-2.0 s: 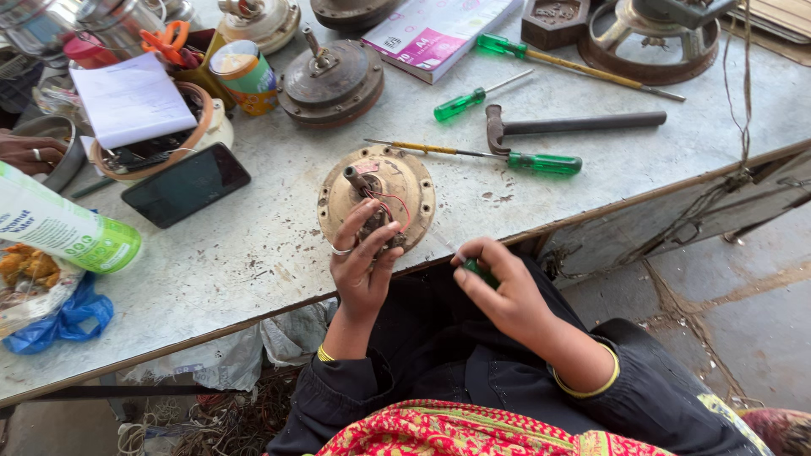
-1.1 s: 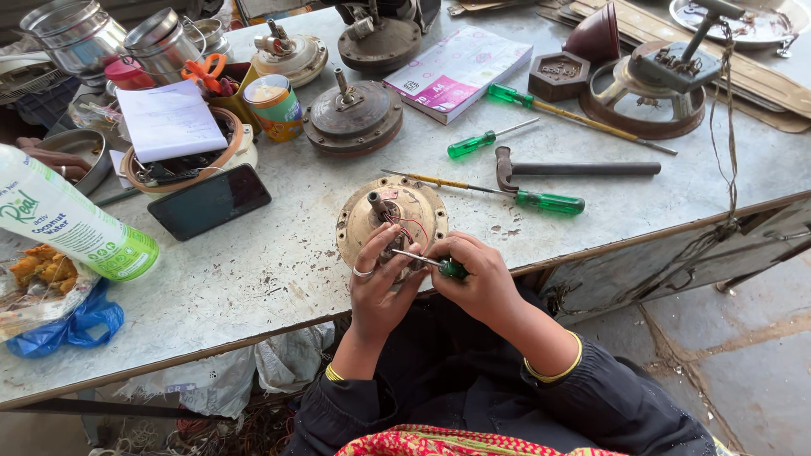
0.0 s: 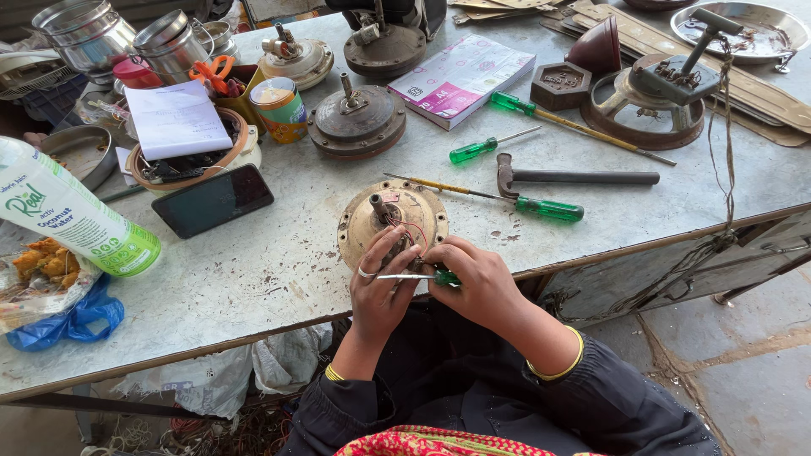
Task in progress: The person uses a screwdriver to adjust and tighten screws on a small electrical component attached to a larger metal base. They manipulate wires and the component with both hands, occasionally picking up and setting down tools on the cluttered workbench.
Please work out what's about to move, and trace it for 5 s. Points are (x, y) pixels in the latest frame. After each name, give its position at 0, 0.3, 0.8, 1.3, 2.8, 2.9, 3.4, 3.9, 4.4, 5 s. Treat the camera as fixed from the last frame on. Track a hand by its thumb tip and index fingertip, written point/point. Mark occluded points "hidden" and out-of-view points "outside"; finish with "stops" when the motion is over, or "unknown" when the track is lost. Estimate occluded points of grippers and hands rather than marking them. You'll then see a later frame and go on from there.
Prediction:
green-handled screwdriver: (431, 276) (431, 277) (428, 276) (431, 280) (523, 248) (514, 250) (497, 250) (474, 296) (471, 294) (474, 285)
right hand: (429, 278)/(429, 257) (429, 278)/(429, 257) (427, 282)/(427, 259) (428, 279)/(428, 261) (502, 251)/(498, 247) (495, 255)/(487, 250) (479, 256)/(475, 243) (476, 307)/(461, 283) (471, 308)/(459, 279) (478, 302)/(463, 273)

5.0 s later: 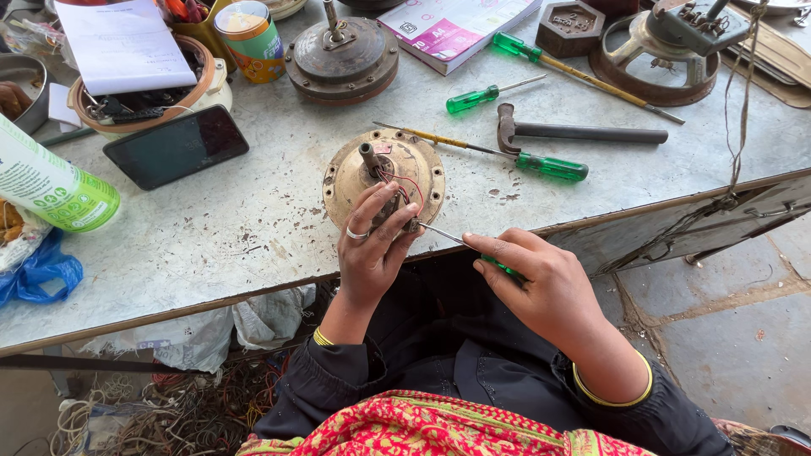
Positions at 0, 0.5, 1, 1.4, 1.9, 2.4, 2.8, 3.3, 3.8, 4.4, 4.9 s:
green-handled screwdriver: (476, 250) (479, 249) (473, 254) (475, 256) (475, 255) (467, 252) (479, 248) (439, 235) (425, 242) (417, 254) (421, 252)
right hand: (480, 267)/(466, 236) (482, 264)/(468, 233) (476, 273)/(469, 240) (474, 273)/(474, 243) (477, 273)/(474, 243) (471, 273)/(472, 249) (471, 259)/(479, 242) (426, 238)/(431, 221) (427, 243)/(427, 219) (426, 256)/(426, 225) (428, 248)/(425, 223)

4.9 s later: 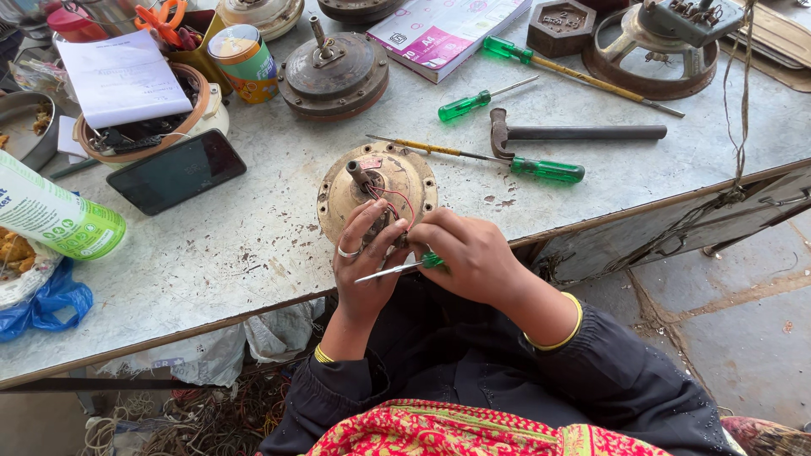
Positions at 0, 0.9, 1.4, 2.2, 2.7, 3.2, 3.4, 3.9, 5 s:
green-handled screwdriver: (412, 265) (417, 265) (417, 259) (477, 207) (484, 234) (463, 269) (462, 274) (473, 271) (455, 255)
right hand: (419, 261)/(413, 236) (418, 258)/(415, 235) (416, 255)/(413, 233) (462, 203)/(468, 200) (475, 246)/(468, 224) (477, 271)/(454, 271) (475, 270)/(452, 275) (477, 259)/(457, 277) (475, 280)/(463, 252)

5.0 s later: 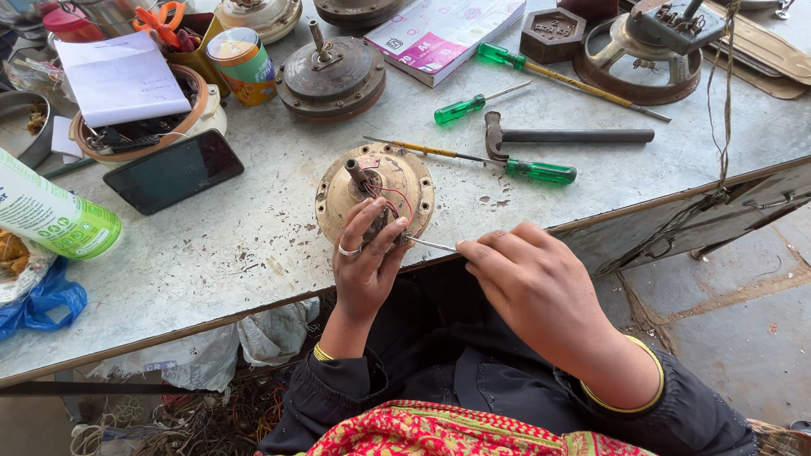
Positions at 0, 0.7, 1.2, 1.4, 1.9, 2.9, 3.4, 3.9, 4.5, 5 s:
green-handled screwdriver: (455, 250) (450, 251) (471, 255) (471, 251) (471, 253) (439, 243) (419, 241) (475, 181) (391, 241) (426, 229)
small capacitor with bracket and wires: (384, 228) (384, 229) (383, 227) (383, 227) (384, 227) (387, 226) (384, 231) (354, 236) (362, 225) (358, 223)
left hand: (416, 242)/(405, 220) (415, 242)/(405, 221) (414, 242)/(403, 220) (415, 240)/(405, 220) (415, 240)/(406, 220) (413, 240)/(405, 219) (413, 242)/(407, 221) (376, 234)/(356, 213) (373, 231)/(361, 206) (365, 233)/(360, 208)
right hand: (474, 274)/(463, 247) (469, 277)/(455, 247) (478, 274)/(477, 245) (476, 268)/(483, 243) (481, 273)/(480, 248) (426, 249)/(433, 235) (418, 249)/(417, 231) (472, 186)/(475, 171) (378, 250)/(381, 220) (398, 237)/(407, 223)

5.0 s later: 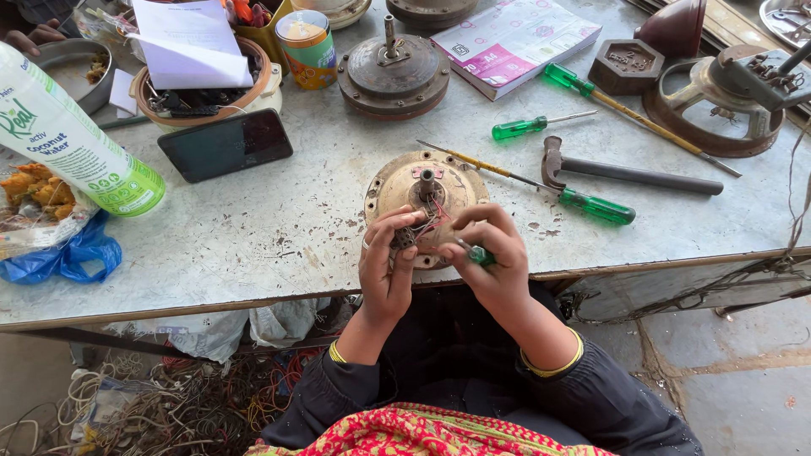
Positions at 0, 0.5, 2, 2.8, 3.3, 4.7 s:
green-handled screwdriver: (473, 251) (431, 260) (481, 259) (467, 262) (478, 252) (503, 324)
small capacitor with bracket and wires: (407, 233) (424, 236) (438, 239) (413, 240) (378, 280) (420, 301)
left hand: (412, 245)/(411, 218) (425, 250)/(427, 226) (438, 257)/(430, 232) (384, 243)/(381, 217) (356, 289)/(356, 258) (390, 303)/(404, 291)
right hand: (441, 254)/(455, 242) (439, 254)/(437, 235) (457, 263)/(461, 236) (451, 268)/(449, 241) (461, 261)/(459, 232) (482, 333)/(479, 323)

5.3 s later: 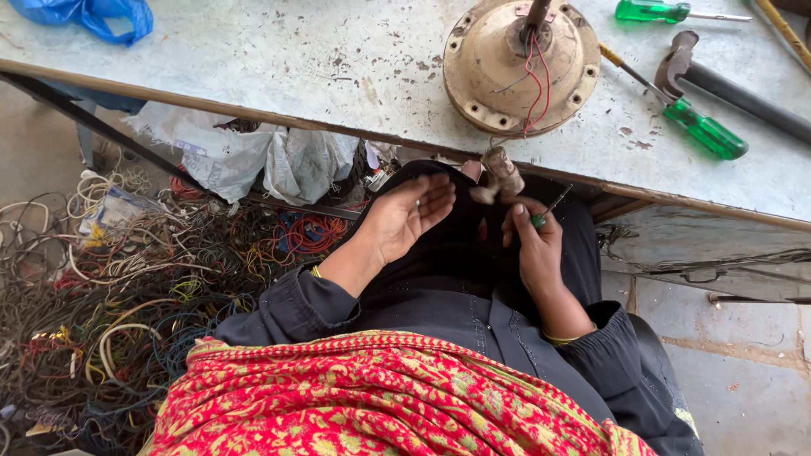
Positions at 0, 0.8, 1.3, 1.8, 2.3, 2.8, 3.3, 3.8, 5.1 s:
small dark screw: hidden hidden (407, 245) (442, 270) (471, 286) (483, 288) hidden hidden hidden
left hand: (423, 178)/(444, 178) (443, 202)/(443, 196) (403, 238)/(430, 233) (436, 272)/(470, 253) (464, 282)/(491, 274) (478, 284)/(506, 275) (421, 181)/(435, 171) outside (483, 227)/(489, 184)
right hand: (519, 207)/(509, 202) (513, 209)/(501, 206) (514, 214)/(502, 215) (514, 213)/(502, 212) (517, 210)/(506, 209) (516, 208)/(504, 207) (507, 213)/(496, 211) (507, 212)/(492, 211) (506, 219)/(494, 218)

